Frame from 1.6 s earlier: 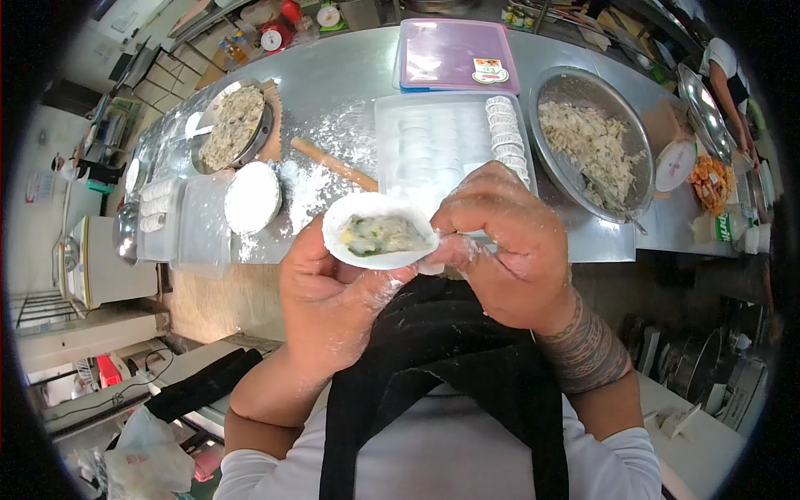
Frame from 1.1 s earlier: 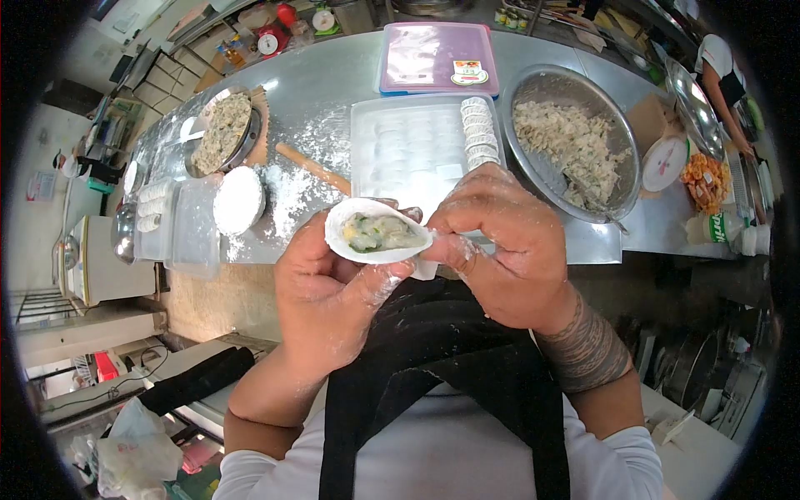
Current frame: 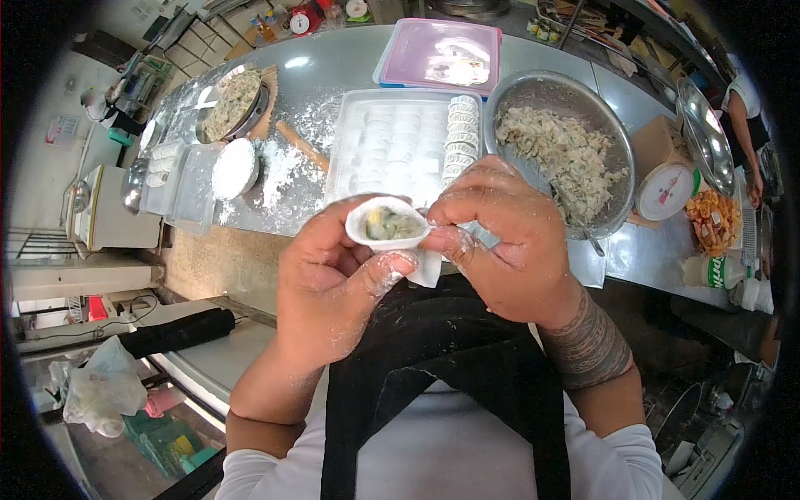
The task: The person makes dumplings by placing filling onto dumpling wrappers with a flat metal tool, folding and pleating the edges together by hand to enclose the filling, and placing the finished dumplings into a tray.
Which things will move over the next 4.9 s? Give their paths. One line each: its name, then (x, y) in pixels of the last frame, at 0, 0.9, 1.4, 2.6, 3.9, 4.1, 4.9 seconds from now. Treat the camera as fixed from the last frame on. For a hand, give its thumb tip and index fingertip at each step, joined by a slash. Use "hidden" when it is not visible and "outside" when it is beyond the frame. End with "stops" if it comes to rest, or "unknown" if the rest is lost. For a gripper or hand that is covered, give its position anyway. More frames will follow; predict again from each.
pleated dumpling: (394, 232) (273, 227) (259, 224) (389, 251) (269, 208) (262, 205) (321, 222)
left hand: (416, 262)/(392, 205) (256, 249)/(262, 197) (238, 240)/(250, 194) (380, 257)/(364, 214) (261, 201)/(261, 174) (253, 195)/(257, 174) (313, 209)/(313, 183)
right hand: (432, 243)/(435, 226) (288, 237)/(293, 222) (272, 228)/(278, 214) (411, 246)/(419, 227) (275, 196)/(282, 179) (269, 192)/(275, 176) (334, 201)/(339, 182)

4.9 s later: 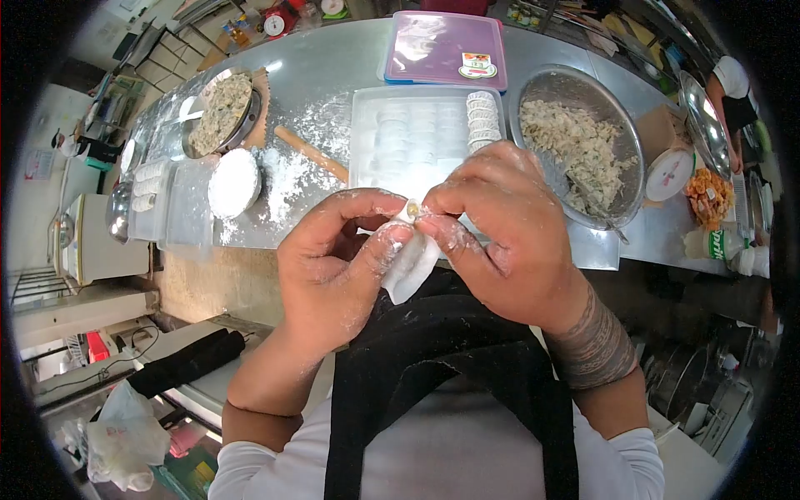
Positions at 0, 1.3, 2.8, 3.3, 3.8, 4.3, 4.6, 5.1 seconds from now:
pleated dumpling: (410, 250) (465, 216) (489, 222) (490, 215) stops
left hand: (401, 236)/(397, 205) (463, 232)/(452, 185) (495, 221)/(486, 186) (485, 223)/(463, 165) (372, 275)/(354, 247) (187, 271)/(181, 256) (164, 251)/(162, 240) (144, 228)/(144, 219)
right hand: (431, 226)/(439, 205) (485, 228)/(485, 194) (542, 258)/(546, 239) (539, 263)/(538, 244) (429, 280)/(423, 260) (196, 264)/(191, 249) (172, 242)/(170, 232) (143, 214)/(138, 189)

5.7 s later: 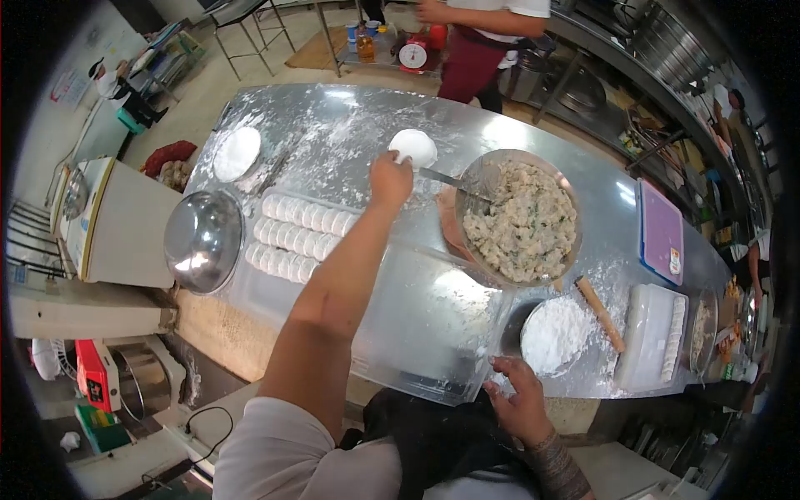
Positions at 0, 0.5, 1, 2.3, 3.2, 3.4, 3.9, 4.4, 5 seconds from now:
stack of dumpling wrappers: (414, 149) (415, 149) (415, 149) (412, 143) (618, 357) (644, 362) (650, 341) stops
left hand: (409, 158)/(396, 155) (415, 145)/(395, 139) (413, 143)/(396, 134) (415, 138)/(402, 129) (639, 374)/(643, 346) (666, 376)/(665, 351) (647, 358)/(649, 343) (648, 373)/(652, 361) (679, 356)/(676, 352)
right hand: (489, 385)/(495, 361) (518, 385)/(525, 368) (515, 392)/(524, 375) (511, 404)/(520, 386) (612, 439)/(618, 425) (632, 442)/(638, 433) (665, 382)/(666, 380) (657, 350)/(657, 346) (692, 375)/(691, 366)

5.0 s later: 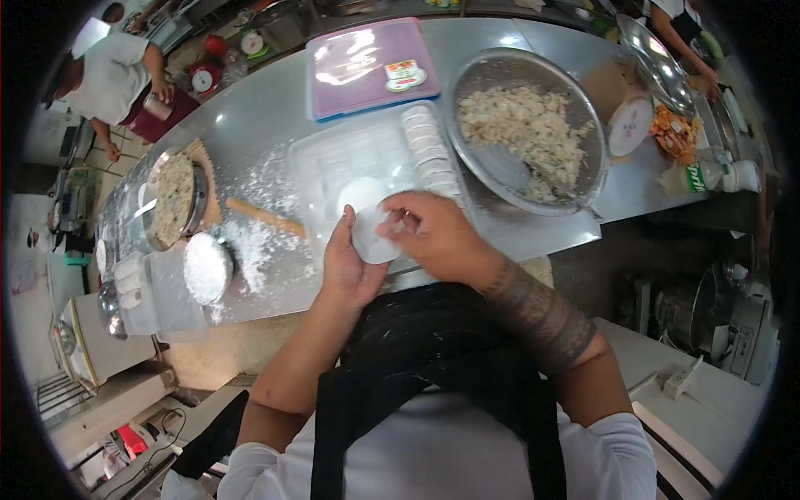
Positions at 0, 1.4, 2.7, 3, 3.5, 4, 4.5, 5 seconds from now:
single round dumpling wrapper: (376, 235) (495, 218) (478, 217) (493, 206) (489, 202) (461, 214) (476, 210) (482, 228)
flat metal spatula: (576, 200) (541, 154) (546, 174) (532, 205) (532, 206) (537, 189) (514, 202) (520, 204)
left hand: (352, 208)/(379, 199) (489, 205)/(490, 199) (468, 202)/(470, 197) (465, 190)/(484, 181) (458, 187)/(477, 179) (444, 203)/(454, 198) (445, 194)/(468, 182) (440, 200)/(474, 188)
right hand: (389, 227)/(393, 209) (579, 169)/(561, 157) (584, 177)/(569, 173) (593, 215)/(566, 201) (599, 216)/(570, 201) (586, 194)/(567, 183) (587, 209)/(557, 193) (601, 194)/(571, 186)

